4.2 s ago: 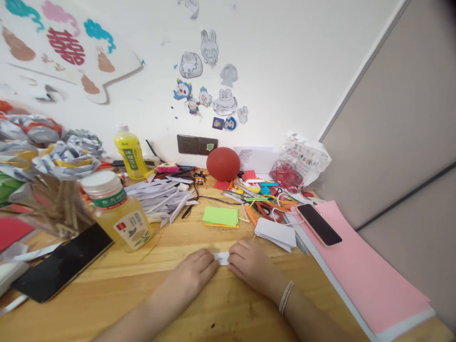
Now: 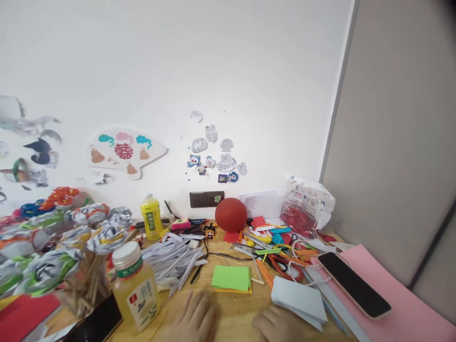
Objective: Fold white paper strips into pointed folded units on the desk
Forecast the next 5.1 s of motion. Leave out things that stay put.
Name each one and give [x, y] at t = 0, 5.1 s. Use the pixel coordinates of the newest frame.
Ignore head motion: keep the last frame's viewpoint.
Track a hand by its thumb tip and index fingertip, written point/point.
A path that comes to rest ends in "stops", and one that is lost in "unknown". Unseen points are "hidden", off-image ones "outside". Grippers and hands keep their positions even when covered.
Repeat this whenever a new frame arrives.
right hand: [261, 326]/[259, 334] [259, 339]/[249, 333]

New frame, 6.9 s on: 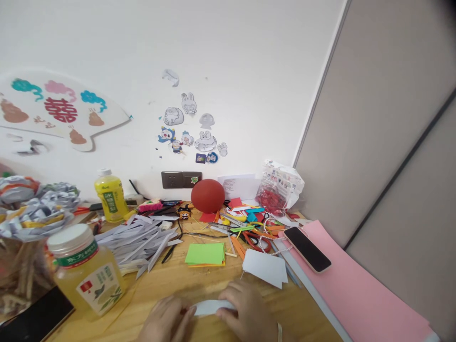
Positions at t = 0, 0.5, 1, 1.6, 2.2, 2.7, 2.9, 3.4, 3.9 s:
white paper slip: [212, 308] [213, 314] [213, 318] [218, 341] outside [215, 320] [209, 307] [203, 304] [205, 330]
right hand: [218, 315]/[218, 307] [215, 322]/[218, 312] [214, 329]/[214, 324] outside outside [216, 337]/outside [229, 319]/[232, 324] [219, 311]/[216, 296] [210, 340]/[206, 327]

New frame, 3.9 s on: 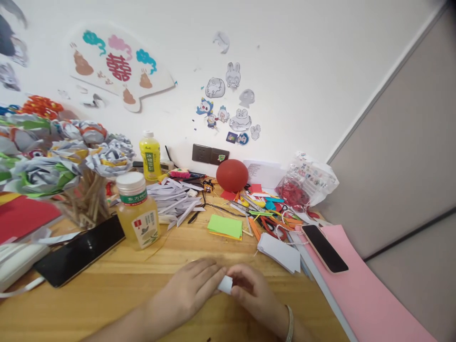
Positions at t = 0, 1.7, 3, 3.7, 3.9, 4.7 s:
white paper slip: [224, 283] [222, 275] [222, 270] stops
left hand: [218, 287]/[229, 274] [217, 289]/[217, 300] [217, 282]/[215, 286] [217, 283]/[215, 285] [216, 283]/[214, 285] [216, 284]/[214, 281]
right hand: [230, 292]/[224, 281] [227, 297]/[228, 302] [225, 286]/[227, 287] [225, 305]/[217, 303] [225, 315]/[217, 310] [229, 308]/[220, 301]

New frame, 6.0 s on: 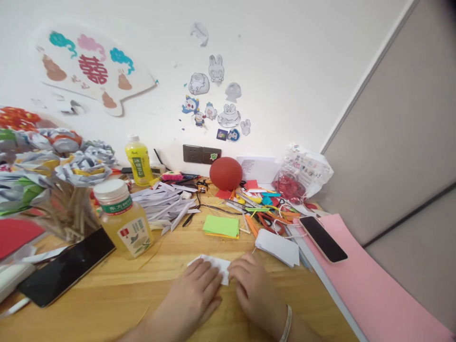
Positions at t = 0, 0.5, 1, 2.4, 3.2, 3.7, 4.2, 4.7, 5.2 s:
white paper slip: [214, 266] [212, 270] [220, 275] stops
left hand: [220, 291]/[227, 278] [214, 279]/[216, 285] [214, 286]/[217, 292] [218, 295]/[216, 298] [216, 293]/[214, 298] [216, 294]/[211, 297] stops
right hand: [239, 285]/[226, 283] [236, 277]/[223, 282] [229, 288]/[229, 293] [221, 297]/[224, 293] [217, 302]/[223, 294] [217, 296]/[225, 292] [222, 300]/[223, 306] [227, 327]/[219, 330] [230, 298]/[226, 294]

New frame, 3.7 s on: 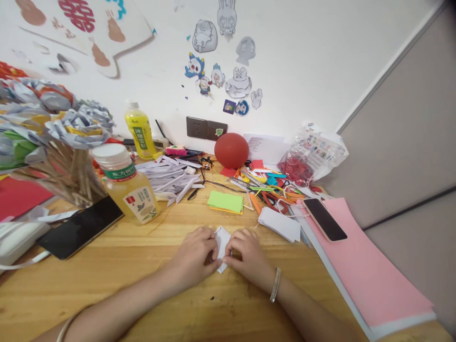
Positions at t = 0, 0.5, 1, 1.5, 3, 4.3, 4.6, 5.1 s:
white paper slip: [222, 248] [221, 246] [222, 246] [222, 247] [222, 246] [224, 237] stops
left hand: [219, 259]/[214, 261] [219, 258]/[214, 260] [220, 259]/[214, 259] [220, 259]/[213, 259] [219, 258]/[214, 259] [210, 242]/[216, 244] [214, 244]/[213, 248] [214, 240]/[211, 246]
right hand: [219, 261]/[226, 258] [224, 264]/[225, 269] [228, 286]/[221, 288] [232, 264]/[227, 260] [234, 249]/[234, 250] [237, 247]/[238, 244] [234, 245]/[237, 246] [237, 243]/[237, 246]

